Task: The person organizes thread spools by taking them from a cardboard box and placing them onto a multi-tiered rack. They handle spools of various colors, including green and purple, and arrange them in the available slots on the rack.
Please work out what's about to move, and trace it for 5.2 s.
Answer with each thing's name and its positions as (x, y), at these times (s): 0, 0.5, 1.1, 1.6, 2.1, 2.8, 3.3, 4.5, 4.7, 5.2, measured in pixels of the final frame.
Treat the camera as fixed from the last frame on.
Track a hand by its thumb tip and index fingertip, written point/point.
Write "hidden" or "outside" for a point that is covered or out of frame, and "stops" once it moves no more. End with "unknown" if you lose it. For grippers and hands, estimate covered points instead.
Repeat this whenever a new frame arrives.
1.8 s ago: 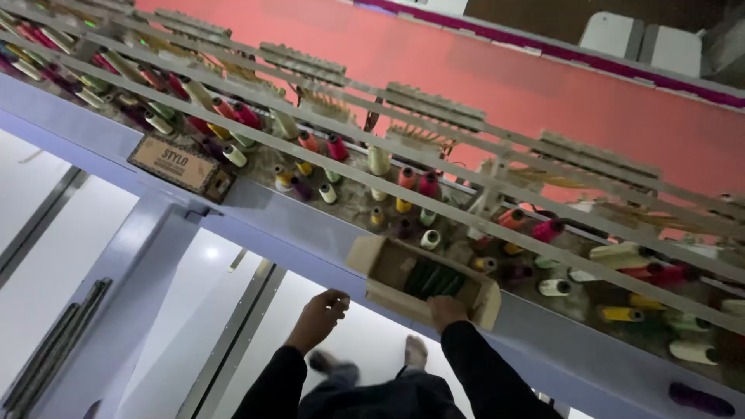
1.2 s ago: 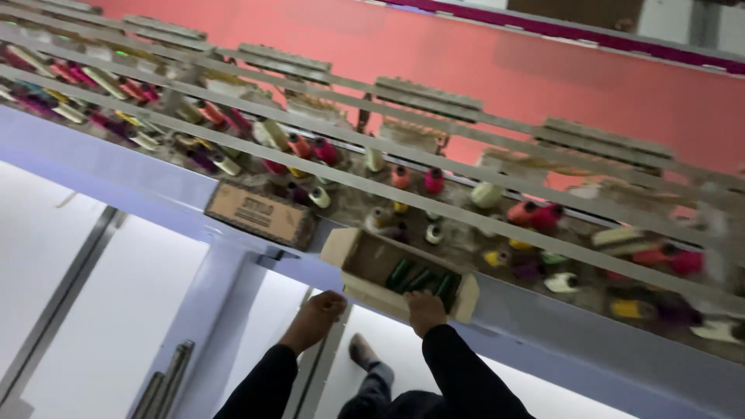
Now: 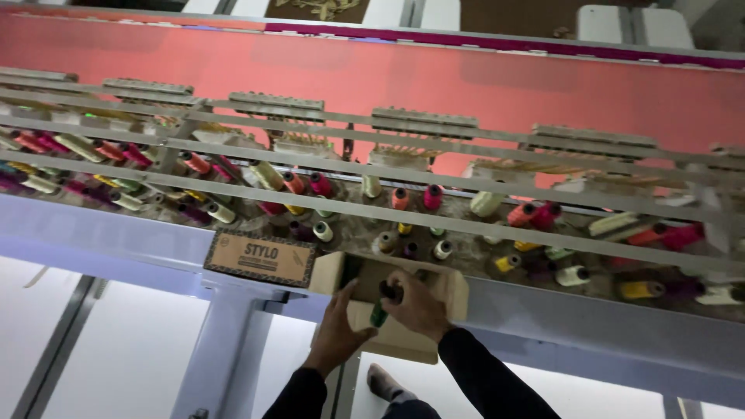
dark green thread spool: (384, 303) (483, 287) (516, 300) (600, 343) (589, 308) (660, 321) (612, 351) (652, 334) (678, 295) (695, 303)
purple thread spool: (682, 290) (682, 290) (682, 290) (682, 290) (682, 290) (682, 290) (675, 286) outside outside outside
left hand: (375, 332)/(354, 281) (407, 285)/(400, 303) (452, 289)/(439, 312) (592, 336)/(568, 357) (598, 318)/(583, 300) (643, 309)/(640, 332) (604, 354)/(602, 365) (654, 344)/(646, 328) (680, 305)/(676, 287) (631, 308)/(627, 307)
right hand: (384, 299)/(391, 288) (497, 288)/(480, 290) (514, 293)/(500, 310) (603, 372)/(594, 360) (666, 384)/(660, 392) (661, 383)/(651, 389) (656, 303)/(652, 289) outside outside outside

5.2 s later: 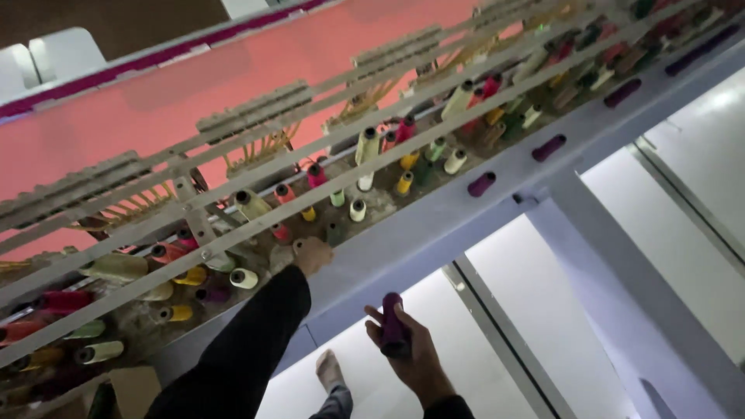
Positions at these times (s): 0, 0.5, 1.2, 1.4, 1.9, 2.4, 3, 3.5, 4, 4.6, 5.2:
purple thread spool: (393, 325) (382, 323) (425, 291) (430, 280) (433, 200) (303, 244) (382, 267) (439, 233) (501, 220) (455, 224) (455, 258)
left hand: (329, 256)/(327, 256) (342, 268)/(345, 274) (335, 277)/(347, 274) (316, 283)/(332, 285) (293, 276)/(306, 279) (306, 269)/(304, 270) (319, 252)/(331, 259) (284, 268)/(294, 266) (270, 287)/(284, 286) (255, 320)/(269, 314) (280, 370)/(279, 374)
right hand: (397, 304)/(383, 302) (377, 319)/(372, 322) (427, 314)/(416, 299) (439, 297)/(427, 282) (451, 191)/(453, 187) (294, 240)/(296, 222) (393, 309)/(359, 247) (449, 218)/(439, 216) (557, 185)/(504, 223) (447, 245)/(452, 218) (458, 275)/(460, 259)

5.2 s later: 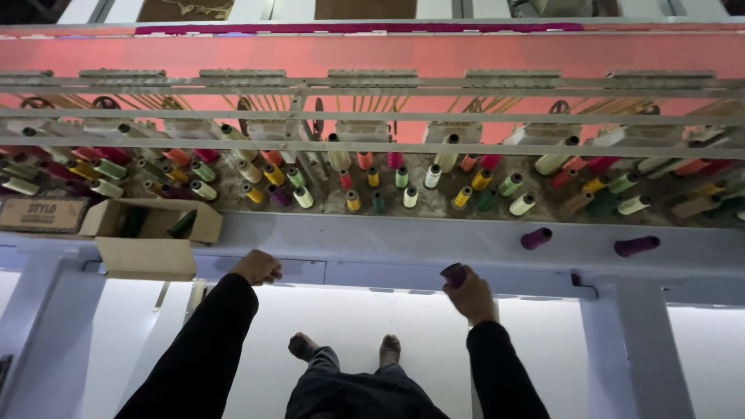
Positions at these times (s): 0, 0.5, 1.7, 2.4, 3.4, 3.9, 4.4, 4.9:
purple thread spool: (455, 276) (433, 298) (436, 279) (425, 285) (429, 287) (426, 285) (421, 260) (419, 238)
left hand: (277, 268)/(275, 272) (392, 199)/(387, 197) (416, 267)/(391, 278) (396, 269)/(394, 260) (397, 284)/(403, 285) (392, 291)/(395, 276) (376, 327)/(379, 306) (336, 336)/(339, 322)
right hand: (444, 286)/(456, 277) (422, 308)/(433, 294) (414, 284)/(422, 276) (411, 271)/(410, 272) (407, 281)/(413, 277) (407, 283)/(414, 276) (417, 259)/(426, 255) (419, 246)/(419, 230)

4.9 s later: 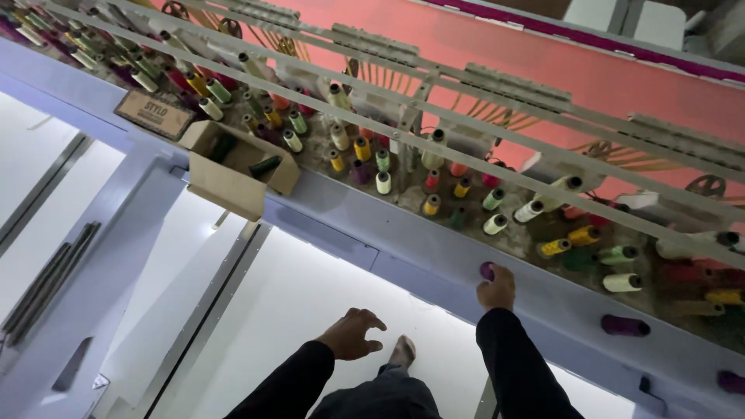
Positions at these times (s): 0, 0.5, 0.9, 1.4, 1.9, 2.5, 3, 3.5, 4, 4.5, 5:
dark green thread spool: (221, 147) (221, 147) (221, 147) (221, 147) (221, 147) (224, 151) (147, 134) (119, 99) (172, 113) (166, 101) (160, 102)
left hand: (379, 345)/(385, 330) (367, 316)/(371, 306) (284, 224)/(290, 215) (146, 163)/(158, 162) (116, 124)/(130, 128) (128, 175)/(138, 175) (121, 150)/(127, 109) (122, 102)/(106, 116) (161, 104)/(172, 119) (178, 113)/(193, 114) (157, 87)/(186, 104)
right hand: (486, 279)/(492, 263) (484, 281)/(491, 272) (384, 250)/(382, 248) (239, 174)/(252, 169) (232, 160)/(245, 158) (230, 154)/(235, 152) (159, 130)/(175, 125) (144, 118)/(144, 103) (189, 109)/(181, 123) (186, 152)/(195, 152) (153, 139)/(174, 129)

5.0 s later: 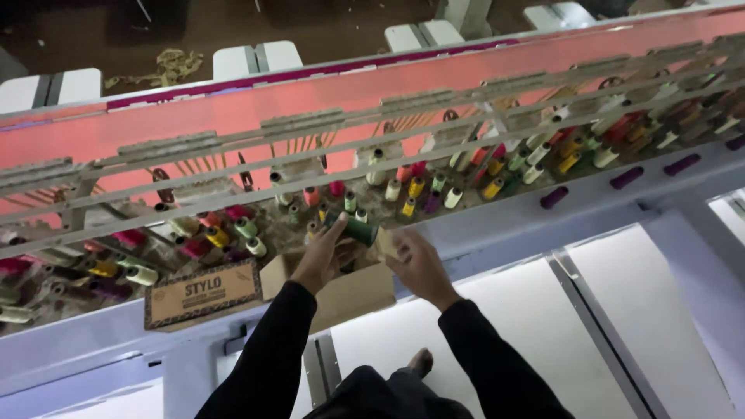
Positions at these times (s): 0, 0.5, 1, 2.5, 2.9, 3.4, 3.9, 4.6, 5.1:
dark green thread spool: (359, 229) (359, 250) (399, 236) (452, 193) (475, 185) (399, 240) (385, 226) (429, 206) (441, 201)
purple thread spool: (432, 204) (432, 204) (432, 204) (432, 204) (432, 204) (432, 204) (436, 201) (488, 216) (474, 239)
left hand: (349, 218)/(348, 226) (361, 229)/(365, 241) (403, 227)/(391, 223) (440, 197)/(440, 217) (427, 213)/(428, 225) (408, 226)/(393, 236) (366, 217)/(384, 229) (435, 207)/(422, 204) (439, 218)/(446, 223)
right hand: (384, 261)/(388, 242) (377, 281)/(371, 254) (457, 248)/(452, 251) (457, 202)/(442, 180) (474, 175)/(459, 185) (437, 238)/(433, 237) (440, 215)/(427, 206) (497, 197)/(486, 200) (477, 223)/(465, 227)

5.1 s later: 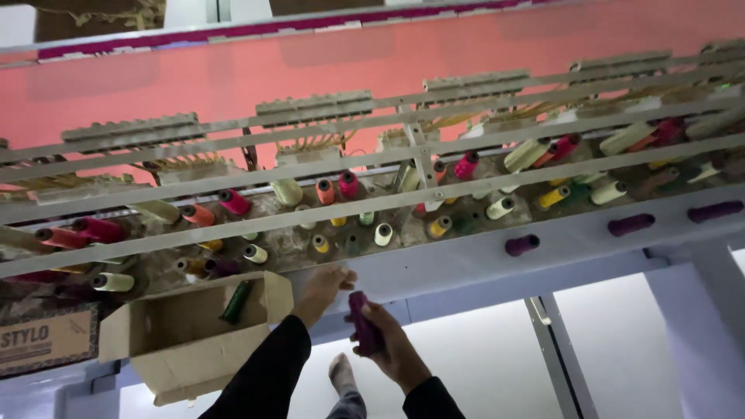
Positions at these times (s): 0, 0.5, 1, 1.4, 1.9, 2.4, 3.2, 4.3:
purple thread spool: (365, 322) (412, 317) (447, 210) (303, 214) (338, 265) (376, 288) (457, 303) (444, 345)
left hand: (347, 267)/(355, 275) (288, 261)/(292, 276) (273, 248)/(274, 267) (289, 260)/(293, 263) (325, 258)/(331, 259) (300, 246)/(310, 246) (252, 259)/(263, 255) (347, 264)/(339, 262)
right hand: (367, 307)/(357, 303) (413, 325)/(409, 307) (461, 213)/(479, 190) (295, 218)/(325, 192) (324, 242)/(338, 222) (369, 305)/(387, 264) (437, 316)/(437, 299) (427, 352)/(438, 353)

